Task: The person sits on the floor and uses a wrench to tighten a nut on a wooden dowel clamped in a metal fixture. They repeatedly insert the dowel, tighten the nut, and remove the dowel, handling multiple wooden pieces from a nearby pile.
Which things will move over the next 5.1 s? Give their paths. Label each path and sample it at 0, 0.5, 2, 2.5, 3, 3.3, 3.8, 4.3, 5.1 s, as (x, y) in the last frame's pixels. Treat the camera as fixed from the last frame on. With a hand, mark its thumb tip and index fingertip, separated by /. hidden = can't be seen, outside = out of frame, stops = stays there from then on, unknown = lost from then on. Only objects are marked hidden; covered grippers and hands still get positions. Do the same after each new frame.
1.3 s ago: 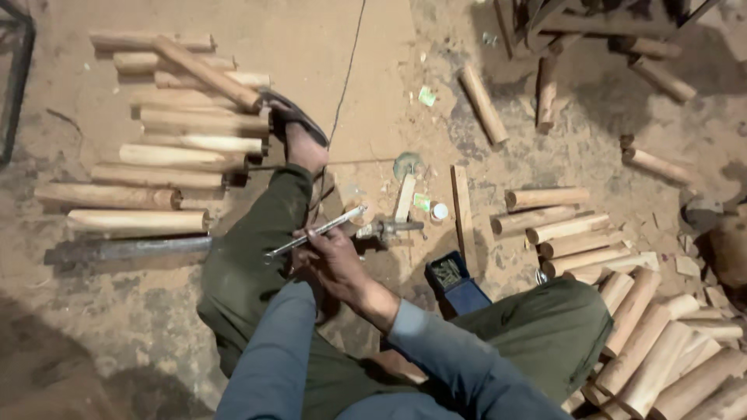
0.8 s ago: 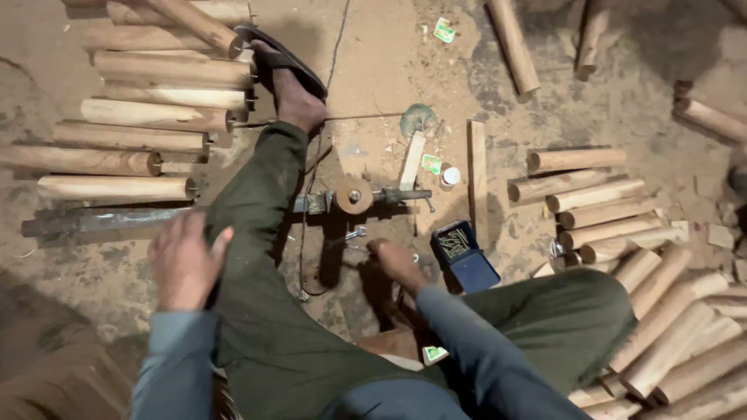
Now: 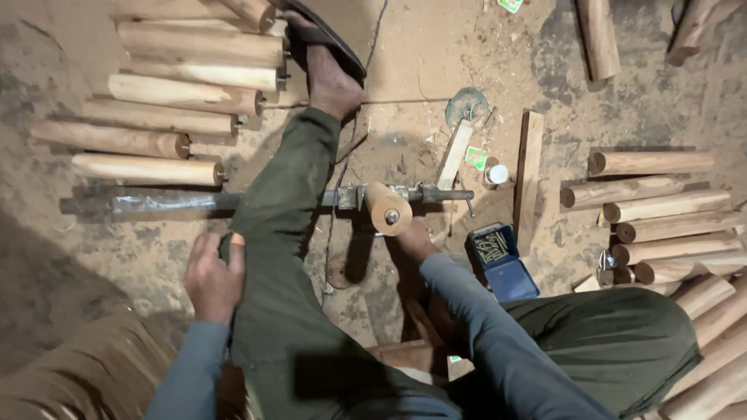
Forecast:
long steel ring wrench: hidden (388, 306) (432, 309) (379, 274) (367, 272) (366, 281) (395, 268) (423, 169) (344, 185)
short open-ended steel wrench: (384, 273) (391, 303) (398, 227) (407, 237) (408, 242) (407, 246) (399, 230) (391, 213) hidden
small metal nut: (391, 216) (391, 216) (391, 216) (393, 207) (397, 213) (397, 219) (396, 207) (390, 199) (385, 205)
left hand: (239, 237)/(223, 235) (375, 285)/(380, 295) (373, 230)/(411, 241) (356, 229)/(419, 246) (371, 230)/(423, 244) (398, 235)/(414, 254) (418, 230)/(406, 250) (414, 231)/(404, 242) (377, 258)/(385, 259)
right hand: (395, 228)/(393, 227) (425, 299)/(418, 293) (435, 310)/(428, 295) (382, 262)/(375, 260) (374, 264)/(349, 277) (374, 275)/(350, 297) (397, 278)/(389, 301) (459, 158)/(445, 152) (373, 214)/(360, 196)

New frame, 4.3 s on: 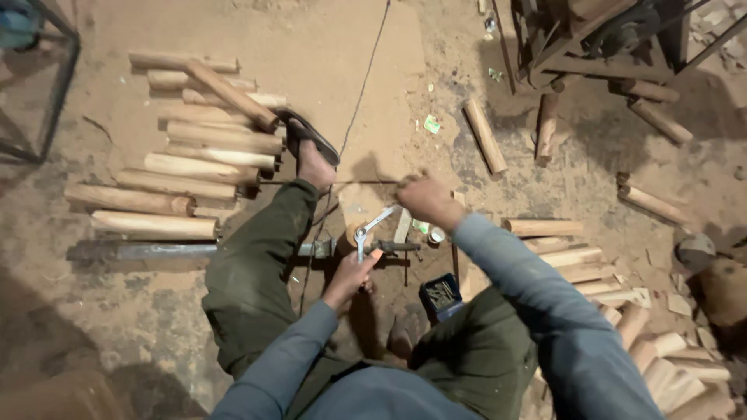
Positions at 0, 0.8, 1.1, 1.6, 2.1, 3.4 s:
long steel ring wrench: (383, 216) (329, 208) (334, 255) (339, 316) (341, 317) (353, 296)
short open-ended steel wrench: (361, 249) hidden hidden (330, 287) (333, 288) hidden
left hand: (377, 253)/(370, 265) (350, 277)/(356, 281) (326, 291)/(337, 297) (331, 281)/(335, 298) (332, 277)/(337, 296) (352, 273)/(356, 288)
right hand: (406, 207)/(397, 204) (347, 229)/(339, 216) (342, 302)/(340, 293) (353, 238)/(350, 234) (351, 230)/(353, 222) (359, 302)/(358, 312)

